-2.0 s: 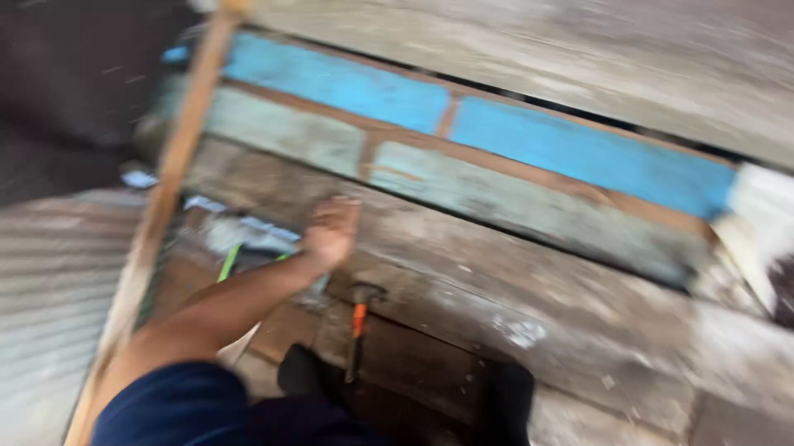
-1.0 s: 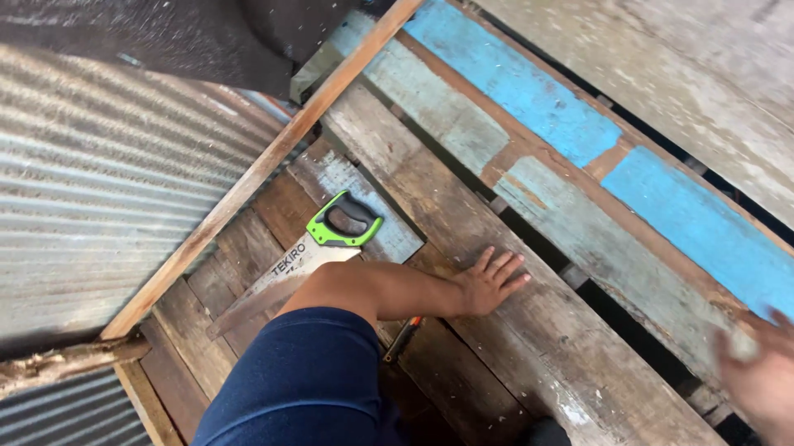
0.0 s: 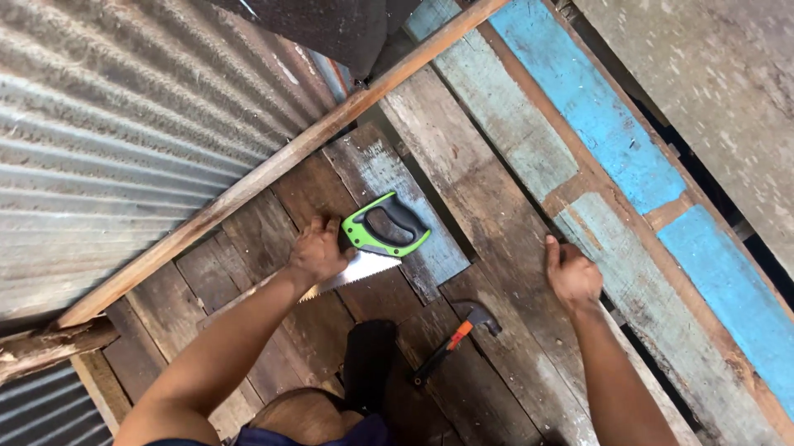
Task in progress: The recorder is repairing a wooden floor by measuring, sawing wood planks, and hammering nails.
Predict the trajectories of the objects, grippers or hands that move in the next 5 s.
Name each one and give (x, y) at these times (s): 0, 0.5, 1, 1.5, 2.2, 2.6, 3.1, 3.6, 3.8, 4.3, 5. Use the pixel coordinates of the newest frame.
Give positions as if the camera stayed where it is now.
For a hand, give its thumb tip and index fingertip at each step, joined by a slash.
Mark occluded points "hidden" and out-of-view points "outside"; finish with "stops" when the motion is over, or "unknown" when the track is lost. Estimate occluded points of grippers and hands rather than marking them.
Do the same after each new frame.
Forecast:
hand saw with green and black handle: (347, 260) (347, 260) (347, 260) (347, 260) (351, 264) (351, 267) (369, 222) (486, 213) (514, 223) (521, 218) (515, 215)
long weathered grey-brown plank: (521, 254) (529, 244) (522, 256) (517, 253) (517, 253) (517, 253) (529, 257) (551, 263) stops
left hand: (356, 251)/(334, 217) (399, 240)/(388, 202) (437, 179)/(425, 152) (352, 232)/(337, 213) (347, 299)/(318, 246) (339, 263)/(330, 272) (342, 219)/(342, 235) (462, 202)/(456, 209) (491, 213)/(486, 215) (463, 258)/(447, 228) (444, 280)/(435, 244)
right hand: (551, 239)/(560, 251) (568, 255)/(579, 269) (550, 260)/(560, 277) (519, 248)/(534, 226) (484, 226)/(509, 201) (513, 230)/(537, 217) (539, 219)/(550, 229) (591, 215)/(587, 222) (589, 215)/(605, 217) (603, 208)/(586, 217) (586, 201)/(577, 234)

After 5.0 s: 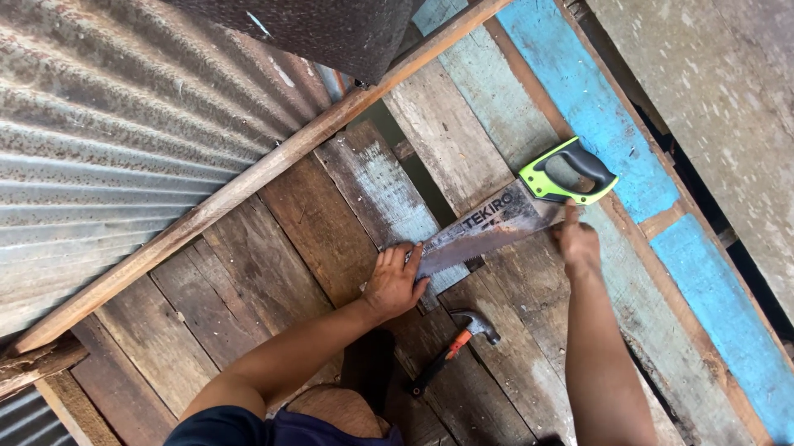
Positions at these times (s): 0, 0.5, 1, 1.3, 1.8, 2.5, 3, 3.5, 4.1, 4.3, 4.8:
hand saw with green and black handle: (502, 217) (501, 219) (495, 224) (492, 223) (491, 224) (490, 226) (485, 225) (479, 227) (496, 227) (502, 225) (504, 224)
left hand: (426, 281)/(417, 244) (442, 258)/(420, 239) (452, 238)/(452, 236) (449, 241)/(451, 232) (445, 241)/(449, 234) (444, 241)/(447, 235) (402, 227)/(397, 230) (311, 215)/(304, 205) (490, 189)/(487, 188) (495, 192)/(490, 188) (488, 192)/(484, 191)
right hand: (572, 202)/(559, 232) (540, 209)/(549, 232) (530, 218)/(541, 244) (531, 220)/(539, 247) (524, 222)/(543, 245) (519, 224)/(538, 248) (516, 223)/(538, 239) (512, 222)/(535, 240) (513, 225)/(529, 248) stops

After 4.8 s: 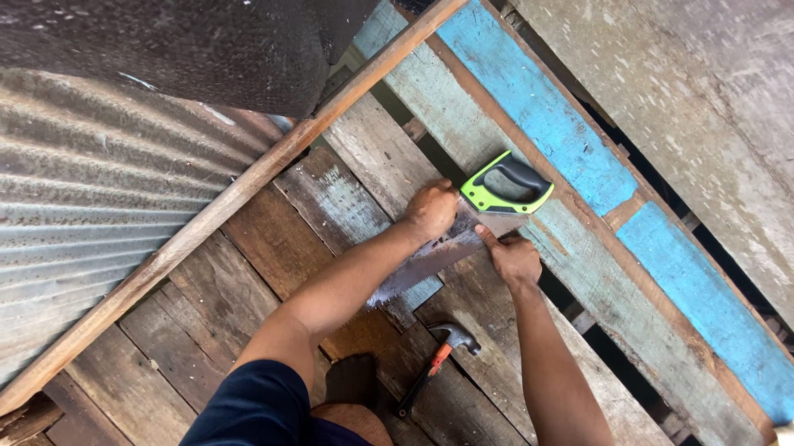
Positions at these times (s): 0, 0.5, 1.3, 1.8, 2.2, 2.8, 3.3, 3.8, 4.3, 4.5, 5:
hand saw with green and black handle: (459, 233) (450, 233) (460, 230) (348, 243) (275, 292) (352, 265) (464, 233) (465, 231) (466, 235) (464, 237) (461, 243)
left hand: (449, 204)/(446, 204) (390, 254)/(391, 257) (417, 250)/(414, 250) (287, 283)/(289, 280) (219, 330)/(215, 329) (281, 294)/(284, 290) (417, 242)/(416, 239) (419, 242)/(418, 237) (420, 250)/(418, 245) (406, 261)/(403, 256) (393, 268)/(390, 265)
right hand: (476, 230)/(496, 252) (476, 230)/(499, 247) (511, 217)/(511, 244) (511, 219)/(503, 232) (487, 236)/(501, 232) (534, 237)/(536, 231) (547, 227)/(549, 239) (523, 229)/(532, 241) (518, 228)/(519, 234) (515, 231)/(516, 234) (514, 235)/(517, 239)

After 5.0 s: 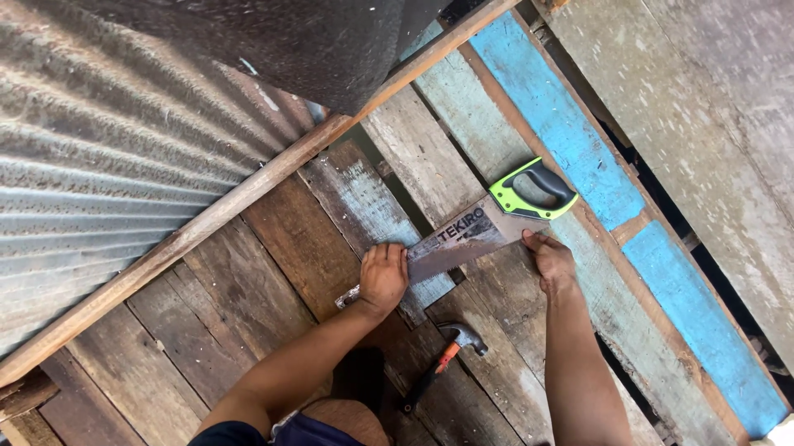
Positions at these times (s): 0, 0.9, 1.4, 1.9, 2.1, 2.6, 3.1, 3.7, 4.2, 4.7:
hand saw with green and black handle: (471, 233) (475, 228) (490, 225) (491, 226) (484, 228) (476, 231) (494, 238) (324, 263) (313, 275) (332, 298)
long weathered grey-brown plank: (509, 270) (509, 270) (509, 270) (509, 270) (509, 270) (509, 270) (509, 270) (509, 270) (546, 320) (592, 378)
left hand: (404, 251)/(400, 248) (423, 226)/(422, 224) (480, 197)/(478, 199) (465, 207)/(469, 200) (444, 225)/(451, 215) (414, 240)/(417, 235) (448, 235)/(449, 235) (253, 282)/(249, 278) (251, 277)/(238, 274) (353, 306)/(350, 301)
right hand: (523, 231)/(524, 236) (512, 233)/(522, 240) (511, 231)/(519, 240) (510, 232)/(518, 241) (511, 234)/(519, 241) (515, 234)/(523, 239) (541, 227)/(535, 242) (551, 242)/(543, 242) (589, 342)/(591, 330) (575, 404)/(605, 352)

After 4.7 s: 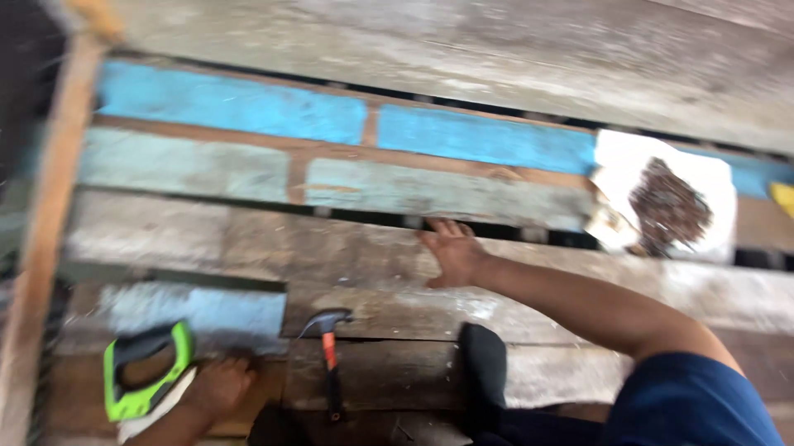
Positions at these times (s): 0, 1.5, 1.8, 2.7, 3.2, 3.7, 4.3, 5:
hand saw with green and black handle: (149, 403) (149, 403) (149, 403) outside outside (192, 245) (257, 236) (282, 242)
long weathered grey-brown plank: (422, 258) (439, 255) (420, 252) (407, 246) (409, 203) (420, 190) (418, 178) (416, 184)
left hand: (246, 381)/(245, 378) (219, 306)/(214, 267) (187, 319)/(159, 303) (94, 339)/(104, 309) outside (61, 326)/(20, 338) (192, 332)/(187, 329) (250, 372)/(234, 336)
right hand: (430, 285)/(421, 230) (548, 312)/(523, 246) (525, 301)/(507, 234) (372, 224)/(392, 210) (382, 177)/(403, 166) (382, 157)/(401, 152) (387, 154)/(402, 147) (359, 162)/(364, 129)

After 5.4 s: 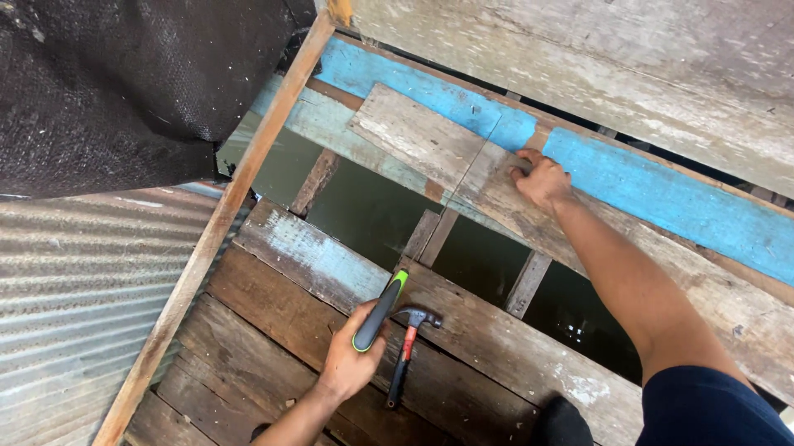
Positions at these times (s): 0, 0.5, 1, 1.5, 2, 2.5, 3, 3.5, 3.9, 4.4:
hand saw with green and black handle: (422, 248) (422, 247) (428, 259) (449, 272) (447, 265) (453, 251) (464, 234) (465, 228) (453, 255) (475, 232)
left hand: (384, 336)/(384, 305) (387, 333)/(385, 296) (390, 346)/(389, 308) (410, 360)/(405, 319) (408, 344)/(407, 306) (415, 329)/(414, 299) (427, 313)/(425, 284) (432, 294)/(436, 269) (419, 328)/(421, 304) (434, 327)/(427, 295)
right hand: (509, 171)/(523, 152) (498, 182)/(521, 147) (519, 166)/(527, 156) (525, 169)/(530, 160) (524, 171)/(528, 163) (524, 169)/(528, 160) (524, 168)/(529, 160) (529, 166)/(536, 164) (540, 159)/(546, 178) (540, 162)/(542, 180)

